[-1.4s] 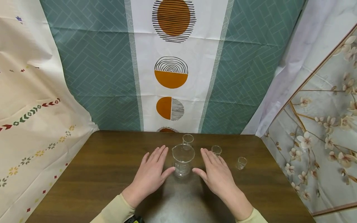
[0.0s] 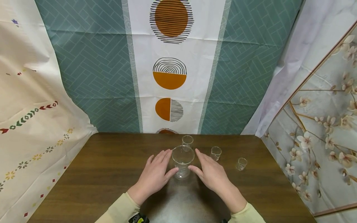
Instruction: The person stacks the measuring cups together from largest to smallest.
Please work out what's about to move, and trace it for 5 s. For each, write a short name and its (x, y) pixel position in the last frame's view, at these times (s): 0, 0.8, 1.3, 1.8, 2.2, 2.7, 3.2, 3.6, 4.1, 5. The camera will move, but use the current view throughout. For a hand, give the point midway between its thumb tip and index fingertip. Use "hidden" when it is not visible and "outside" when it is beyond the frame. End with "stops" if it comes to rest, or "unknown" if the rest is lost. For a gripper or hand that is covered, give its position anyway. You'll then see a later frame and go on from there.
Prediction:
large glass beaker: (182, 162) (182, 162) (182, 164) (182, 166) (182, 167) (180, 168) (178, 170) stops
right hand: (191, 158) (189, 159) (188, 162) (187, 162) (186, 162) (185, 163) (183, 163) (182, 164) (189, 155) (189, 144)

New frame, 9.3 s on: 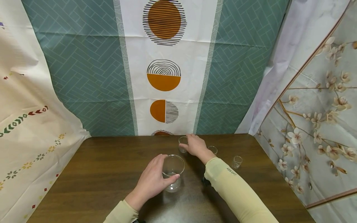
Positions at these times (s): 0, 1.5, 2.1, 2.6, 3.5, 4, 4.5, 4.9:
medium glass beaker: (184, 144) (186, 144) (186, 145) (186, 145) (188, 146) (186, 148) (183, 150) (180, 152)
right hand: (182, 141) (183, 142) (183, 143) (184, 143) (186, 144) (184, 146) (181, 148) (178, 150)

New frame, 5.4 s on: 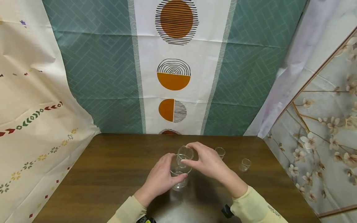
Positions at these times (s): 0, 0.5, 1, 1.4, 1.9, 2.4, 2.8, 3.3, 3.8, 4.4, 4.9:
medium glass beaker: (185, 156) (183, 160) (182, 162) (182, 163) (182, 164) (182, 164) (181, 165) (180, 166) (180, 167) (180, 168) (179, 170)
right hand: (183, 155) (181, 158) (180, 160) (179, 161) (178, 162) (178, 164) (177, 165) (177, 166) (177, 168) (178, 170) (178, 171)

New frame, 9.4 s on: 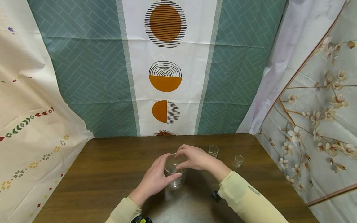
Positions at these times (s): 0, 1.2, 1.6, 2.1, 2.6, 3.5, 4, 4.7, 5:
right hand: (174, 165) (180, 160) (184, 156) (194, 153) (201, 153) (205, 151) (208, 151) (210, 151) (211, 151)

